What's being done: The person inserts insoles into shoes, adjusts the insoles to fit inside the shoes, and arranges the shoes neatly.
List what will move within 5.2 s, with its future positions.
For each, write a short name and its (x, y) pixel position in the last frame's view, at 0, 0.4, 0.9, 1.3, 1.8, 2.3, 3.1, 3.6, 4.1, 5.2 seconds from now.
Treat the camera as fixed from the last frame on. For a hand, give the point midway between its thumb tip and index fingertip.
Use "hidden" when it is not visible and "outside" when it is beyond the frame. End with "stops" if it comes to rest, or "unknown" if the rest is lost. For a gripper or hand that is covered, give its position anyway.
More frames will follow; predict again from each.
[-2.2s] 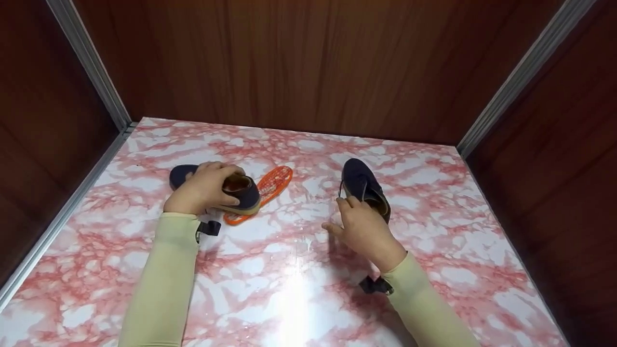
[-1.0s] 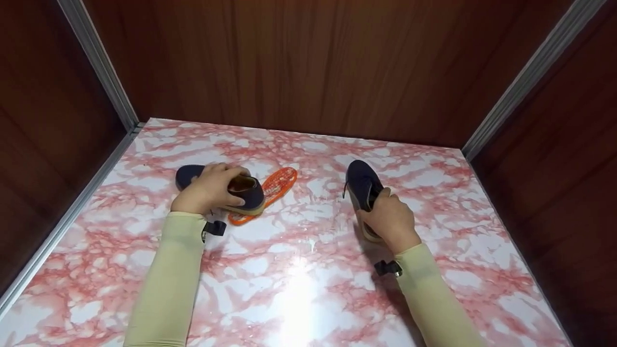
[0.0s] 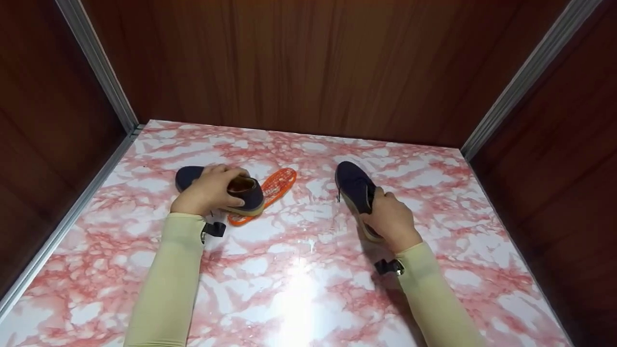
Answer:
navy lace-up shoe: (362, 197) (358, 197) (357, 197) (351, 202) (343, 208) (333, 216) (321, 222) (313, 226) (309, 229) (302, 233)
left hand: (252, 186) (253, 184) (258, 174) (256, 209) (253, 214) (254, 214) (307, 209) (313, 219) (302, 222) (304, 231)
right hand: (375, 199) (373, 198) (372, 197) (369, 201) (365, 206) (357, 214) (347, 218) (336, 220) (344, 222) (334, 231)

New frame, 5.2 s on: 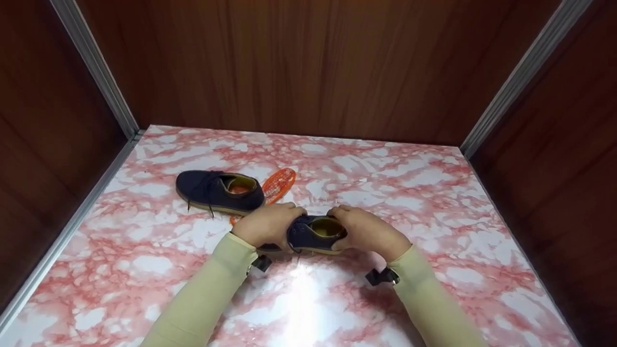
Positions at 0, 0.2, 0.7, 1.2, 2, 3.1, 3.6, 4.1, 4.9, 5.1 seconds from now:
orange gel insole: (271, 194) (271, 194) (271, 194) (271, 194) (271, 193) (279, 177) (301, 169) (313, 181) (307, 183) (304, 184)
right hand: (334, 232) (330, 221) (316, 176) (281, 183) (284, 187) (286, 168) (311, 157) (320, 172) (299, 192) (304, 194)

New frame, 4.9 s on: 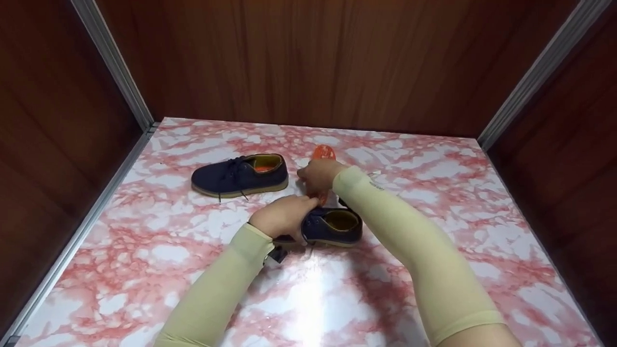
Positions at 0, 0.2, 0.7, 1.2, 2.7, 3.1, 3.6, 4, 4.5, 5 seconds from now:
orange gel insole: (323, 174) (320, 175) (322, 173) (332, 171) (338, 180) (341, 181) (342, 180) (348, 178) (369, 173) (381, 184)
right hand: (313, 184) (318, 186) (330, 183) (343, 175) (335, 179) (338, 181) (338, 178) (344, 177) (363, 170) (374, 180)

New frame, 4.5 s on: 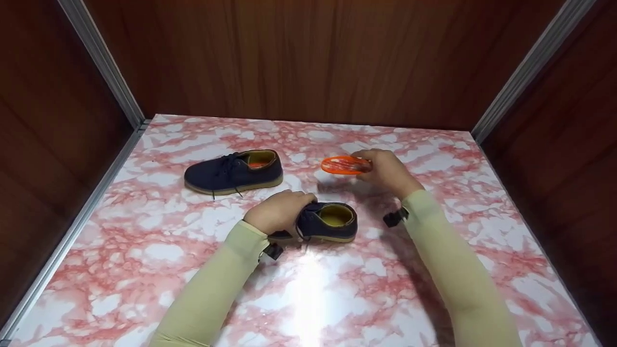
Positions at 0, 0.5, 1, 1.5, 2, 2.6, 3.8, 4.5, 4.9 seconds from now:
orange gel insole: (363, 168) (376, 178) (380, 183) (382, 192) (386, 203) (391, 209) (379, 209) (367, 211) (359, 211)
left hand: (313, 221) (313, 221) (312, 222) (317, 220) (333, 206) (329, 212) (329, 225) (330, 224) (331, 216)
right hand: (358, 165) (369, 174) (374, 180) (373, 191) (379, 203) (377, 207) (365, 209) (361, 213) (373, 214)

